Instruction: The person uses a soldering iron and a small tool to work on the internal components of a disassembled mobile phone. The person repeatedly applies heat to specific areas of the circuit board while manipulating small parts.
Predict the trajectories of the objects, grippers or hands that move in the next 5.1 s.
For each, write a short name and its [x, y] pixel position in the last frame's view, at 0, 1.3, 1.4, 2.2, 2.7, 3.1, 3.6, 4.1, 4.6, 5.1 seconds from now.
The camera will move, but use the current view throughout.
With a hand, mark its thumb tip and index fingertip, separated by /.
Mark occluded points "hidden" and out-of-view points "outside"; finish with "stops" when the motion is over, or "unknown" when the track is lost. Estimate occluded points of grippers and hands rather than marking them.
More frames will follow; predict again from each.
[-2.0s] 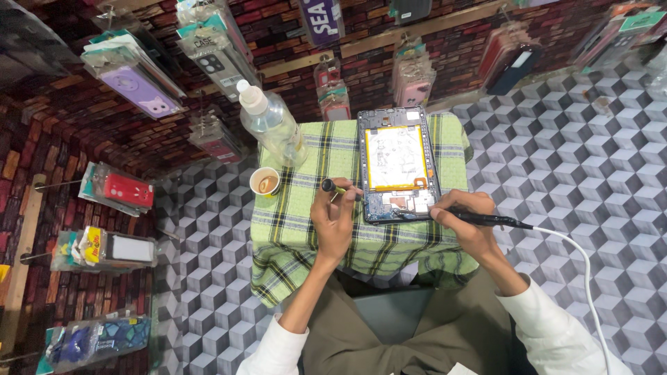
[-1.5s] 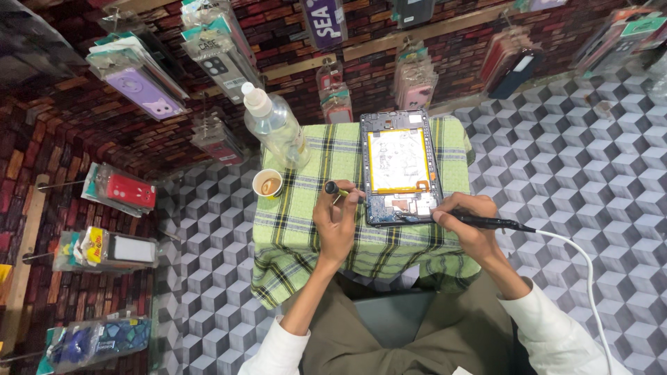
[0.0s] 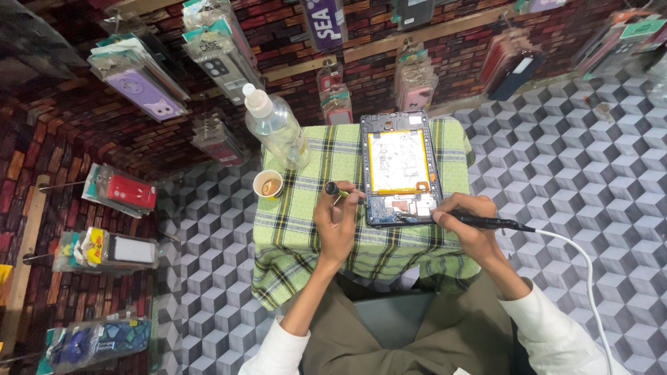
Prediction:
black soldering iron with white cord: [475, 221] [476, 220] [476, 220] [475, 220] [475, 220] [486, 216] [484, 218] [482, 218] [503, 218] [503, 216]
small black and green screwdriver: [349, 196] [350, 195] [350, 195] [351, 196] [352, 196] [351, 196] [350, 188] [360, 191] [363, 196] [363, 196]
left hand: [353, 195]/[351, 185] [355, 195]/[353, 187] [354, 195]/[353, 186] [355, 195]/[353, 186] [354, 195]/[353, 186] [354, 195]/[353, 187] [352, 188]/[350, 177] [355, 193]/[343, 166] [379, 215]/[403, 185] [343, 179]/[342, 168]
right hand: [438, 215]/[437, 213] [439, 213]/[438, 214] [440, 214]/[438, 214] [439, 214]/[438, 214] [438, 213]/[437, 214] [451, 210]/[447, 208] [447, 214]/[443, 212] [445, 214]/[443, 213] [472, 209]/[478, 215] [472, 207]/[478, 215]

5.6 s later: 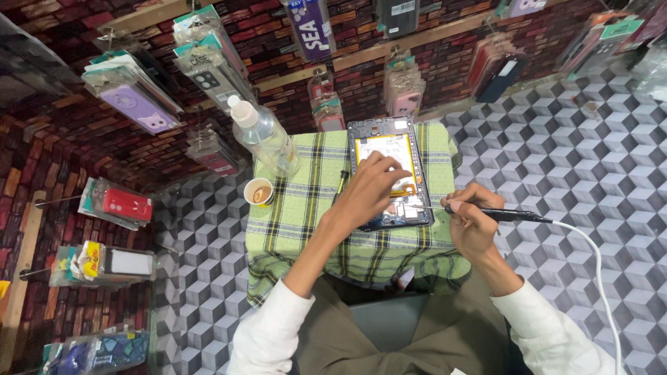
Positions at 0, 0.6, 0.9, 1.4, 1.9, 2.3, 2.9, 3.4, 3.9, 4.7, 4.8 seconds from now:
black soldering iron with white cord: [489, 214] [488, 213] [488, 212] [487, 212] [489, 212] [488, 212] [482, 184] [457, 137] [450, 141] stops
left hand: [387, 192]/[408, 174] [387, 196]/[416, 178] [387, 201]/[415, 182] [343, 193]/[344, 175] [356, 157]/[356, 136] [371, 141]/[374, 126] [373, 145]/[375, 138] [376, 144]/[377, 134] [368, 146]/[380, 135] [374, 141]/[381, 136] [374, 141]/[380, 136]
right hand: [458, 204]/[465, 214] [459, 204]/[467, 214] [458, 203]/[466, 213] [457, 204]/[464, 214] [459, 204]/[464, 210] [458, 204]/[467, 213] [458, 166]/[452, 172] [426, 126]/[430, 134] [420, 132]/[424, 140] [418, 136]/[422, 145] [417, 136]/[422, 145]

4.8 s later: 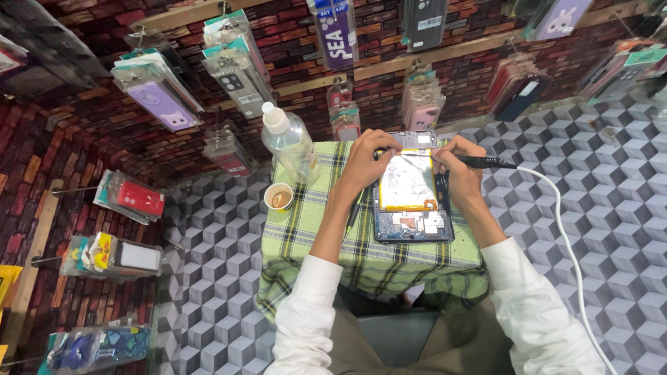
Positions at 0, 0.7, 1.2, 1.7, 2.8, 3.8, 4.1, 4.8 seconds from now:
left hand: [393, 153]/[399, 149] [394, 154]/[400, 149] [394, 153]/[400, 149] [393, 152]/[399, 148] [393, 152]/[399, 147] [392, 152]/[399, 147] [393, 152]/[400, 147] [385, 145]/[392, 128]
right hand: [435, 152]/[439, 160] [436, 152]/[439, 161] [435, 152]/[439, 161] [434, 149]/[438, 159] [433, 149]/[437, 159] [433, 150]/[436, 159] [433, 148]/[436, 158] [446, 142]/[449, 152]

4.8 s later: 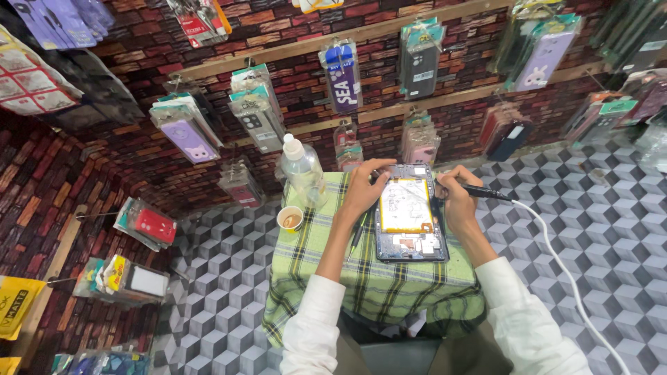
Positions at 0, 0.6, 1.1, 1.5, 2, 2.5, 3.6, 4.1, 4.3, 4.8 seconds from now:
black soldering iron with white cord: [468, 190] [471, 190] [471, 191] [471, 193] [474, 225] [460, 251] stops
left hand: [387, 177]/[394, 163] [395, 169]/[393, 161] [395, 171]/[391, 164] [398, 158]/[395, 156] [367, 223]/[358, 206] [355, 226]/[349, 219] [357, 230]/[354, 220] stops
right hand: [442, 175]/[445, 184] [445, 176]/[448, 184] [445, 178]/[447, 186] [444, 180]/[446, 188] [443, 215]/[444, 221] [430, 245]/[431, 249] stops

